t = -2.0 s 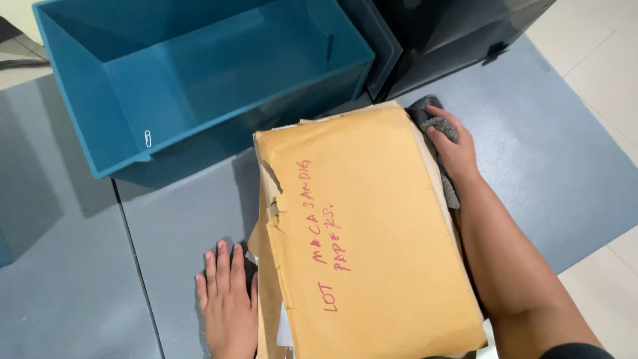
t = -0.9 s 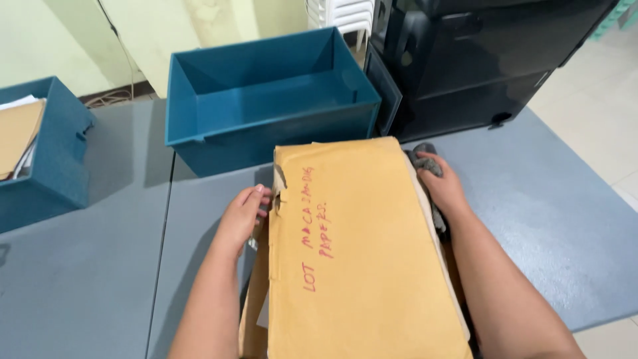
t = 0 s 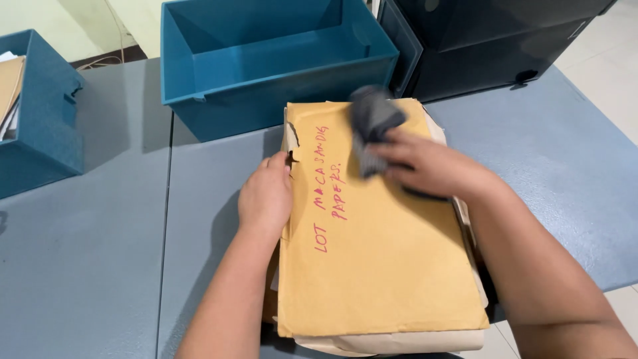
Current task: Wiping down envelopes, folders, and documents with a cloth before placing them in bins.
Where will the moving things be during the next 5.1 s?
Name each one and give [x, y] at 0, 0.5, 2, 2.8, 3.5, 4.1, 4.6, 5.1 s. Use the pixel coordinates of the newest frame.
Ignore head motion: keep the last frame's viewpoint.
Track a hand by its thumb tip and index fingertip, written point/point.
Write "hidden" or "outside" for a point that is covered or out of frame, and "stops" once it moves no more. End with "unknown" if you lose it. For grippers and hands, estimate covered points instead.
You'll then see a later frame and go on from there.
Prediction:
gray striped cloth: [375, 130] [431, 128] [363, 160] [454, 146] [447, 138] [563, 130] [599, 170] [542, 137]
yellow envelope with red writing: [371, 221] [370, 220] [360, 181] [361, 177] [364, 179] [491, 172] [581, 193] [602, 179]
left hand: [286, 167]/[283, 157] [297, 169]/[286, 159] [278, 172]/[273, 152] [280, 164]/[277, 144] [273, 170]/[270, 159] [412, 143]/[407, 127] [502, 208]/[503, 167] [513, 213]/[514, 170]
right hand: [391, 177]/[370, 151] [423, 151]/[411, 125] [395, 172]/[367, 152] [455, 166]/[458, 155] [449, 155]/[457, 125] [576, 153]/[574, 114] [587, 162]/[584, 135] [544, 127]/[538, 107]

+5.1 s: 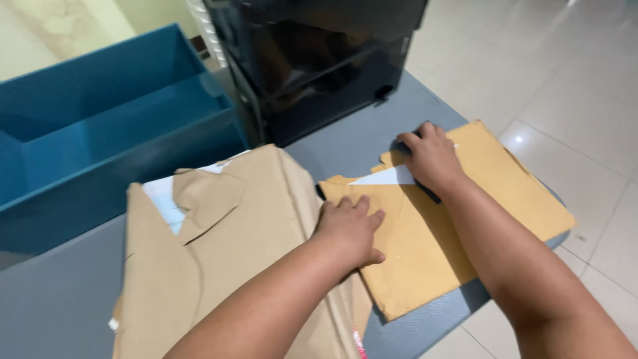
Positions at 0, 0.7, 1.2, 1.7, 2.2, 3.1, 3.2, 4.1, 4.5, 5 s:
gray striped cloth: [411, 165] [175, 309] [173, 307] [174, 312] outside [218, 264] [245, 227] [144, 347] [169, 354] [196, 291]
yellow envelope with red writing: [449, 214] [406, 262] stops
torn tan envelope with papers: [224, 254] [224, 254] [224, 254] [224, 254] [224, 254] [224, 254] [224, 254] [185, 332] [188, 300] [142, 285]
left hand: [381, 261]/[380, 210] [138, 235]/[136, 224] [138, 237]/[141, 223] [134, 242]/[140, 227] [139, 245]/[121, 226] [136, 249]/[115, 229] [126, 254]/[110, 231] [131, 259]/[132, 274] [121, 232]/[135, 230] [95, 223]/[125, 230]
right hand: [409, 154]/[400, 135] [209, 306]/[171, 286] [218, 290]/[178, 267] [213, 300]/[176, 278] outside [217, 285]/[201, 254] [236, 248]/[229, 214] outside outside [237, 341]/[181, 332]

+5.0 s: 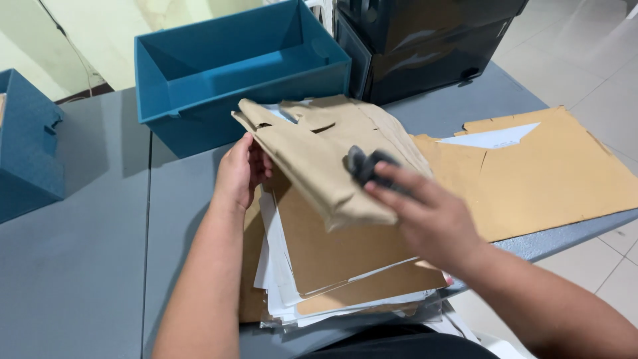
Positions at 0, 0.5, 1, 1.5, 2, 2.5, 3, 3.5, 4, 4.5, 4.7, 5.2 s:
gray striped cloth: [373, 168] hidden hidden hidden [476, 162] [388, 144] [386, 107] [434, 170] [439, 179] [440, 150] [440, 150] [435, 173]
torn tan envelope with papers: [329, 160] [341, 67] [329, 132] [339, 173] [337, 176] [325, 181] [331, 181] [323, 175] [313, 151] outside [340, 41] [448, 83]
left hand: [248, 135]/[266, 146] [212, 123]/[201, 106] [227, 179]/[224, 151] [247, 210]/[237, 196] [349, 262]/[340, 202] [360, 251]/[345, 198] [379, 258]/[398, 229] [351, 250]/[357, 196] [315, 187]/[323, 169] [223, 41]/[237, 26] outside [372, 140]/[371, 130]
right hand: [398, 213]/[364, 195] [476, 90]/[479, 67] [442, 164]/[441, 118] [415, 149]/[412, 143] [487, 97]/[462, 130] [370, 179]/[368, 149] [402, 118]/[391, 74] [421, 157]/[407, 123] [414, 156]/[403, 128] [379, 154]/[381, 104] [386, 142]/[379, 105] [537, 85]/[540, 57]

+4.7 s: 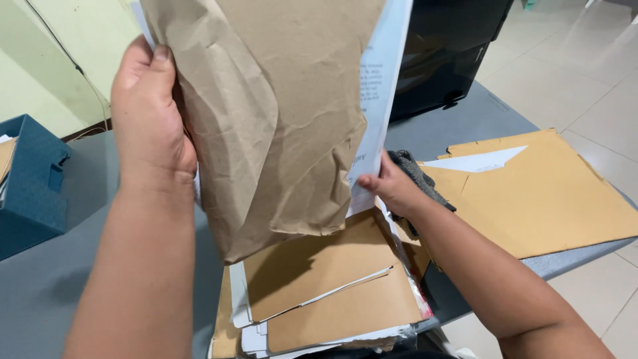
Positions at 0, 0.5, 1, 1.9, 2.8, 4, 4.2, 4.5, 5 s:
gray striped cloth: [417, 182] [416, 204] [416, 225] [336, 241] [318, 185] stops
torn tan envelope with papers: [284, 115] [393, 130] [483, 202] [492, 221] [481, 239] [478, 219] [472, 229] [481, 228] [488, 210]
left hand: [162, 45]/[177, 22] [350, 177]/[350, 167] [490, 249]/[481, 248] [301, 197]/[298, 197] [458, 313]/[453, 260] [459, 145]/[451, 146] [449, 150]/[439, 152] [459, 177]/[432, 169] [518, 295]/[535, 246]
right hand: [364, 178]/[360, 141] [507, 120]/[509, 93] [558, 169]/[542, 143] [504, 138]/[498, 120] [543, 144]/[522, 119] [552, 240]/[589, 210] [542, 252]/[574, 219] [563, 242]/[592, 211] [614, 245]/outside

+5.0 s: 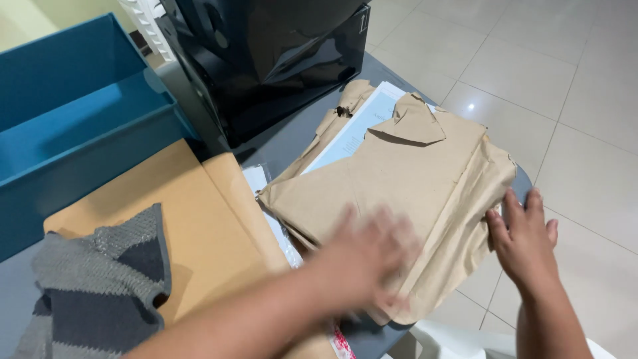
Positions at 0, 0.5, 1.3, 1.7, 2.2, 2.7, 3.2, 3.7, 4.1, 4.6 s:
gray striped cloth: [100, 284] [100, 284] [100, 284] [100, 284] [100, 284] [100, 284] outside [72, 351] [164, 263] [130, 308]
torn tan envelope with papers: [384, 194] [372, 169] [377, 158] [377, 160] [352, 155] [368, 174] [367, 157] stops
stack of manila folders and papers: [189, 254] [189, 254] [189, 254] [189, 254] [189, 254] [189, 254] [189, 254] [189, 254] [189, 254] outside
left hand: [405, 304]/[417, 243] [322, 259]/[344, 238] [309, 181]/[335, 173] [322, 186]/[342, 178] [267, 229]/[276, 200] [312, 253]/[359, 256] [102, 281]/[88, 261] [105, 312]/[93, 276] [146, 322]/[127, 278] [163, 347]/[135, 306]
right hand: [488, 214]/[507, 190] [476, 209]/[508, 177] [430, 237]/[414, 241] [407, 205]/[397, 165] [398, 170]/[390, 161] [405, 214]/[394, 199] [339, 273]/[311, 240] [182, 301]/[137, 285] [216, 207]/[178, 188] [195, 276]/[159, 258]

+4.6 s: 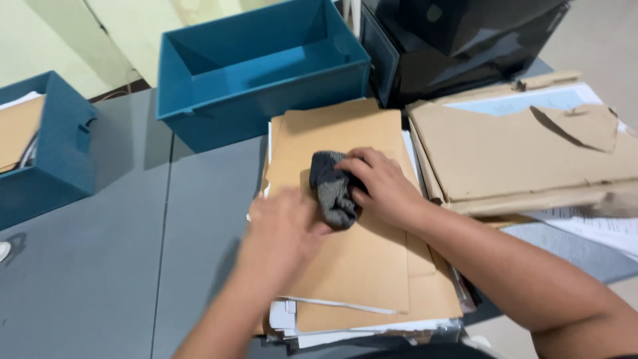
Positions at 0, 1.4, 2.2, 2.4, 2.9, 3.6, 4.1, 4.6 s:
gray striped cloth: [336, 187] [379, 145] [237, 243] [259, 217] [306, 116] [322, 155] [325, 178] [336, 163]
stack of manila folders and papers: [349, 219] [234, 213] [91, 302] [81, 254] stops
manila folder with white sheets: hidden [364, 222] [364, 222] [364, 222] [332, 218] [326, 212] [324, 217] [326, 222]
empty teal plastic bin: [264, 72] [264, 72] [264, 72] [264, 72] [249, 57] [261, 86] stops
left hand: [328, 234]/[311, 198] [349, 239]/[355, 216] [220, 326]/[221, 293] [288, 281]/[269, 259] [354, 252]/[329, 204] [329, 233]/[299, 214] [237, 209]/[217, 194] [263, 215]/[252, 192]
right hand: [357, 192]/[339, 167] [396, 117]/[390, 109] [257, 220]/[249, 200] [263, 184]/[245, 175] [309, 97]/[307, 70] [330, 154]/[322, 135] [329, 189]/[317, 174] [345, 189]/[326, 174]

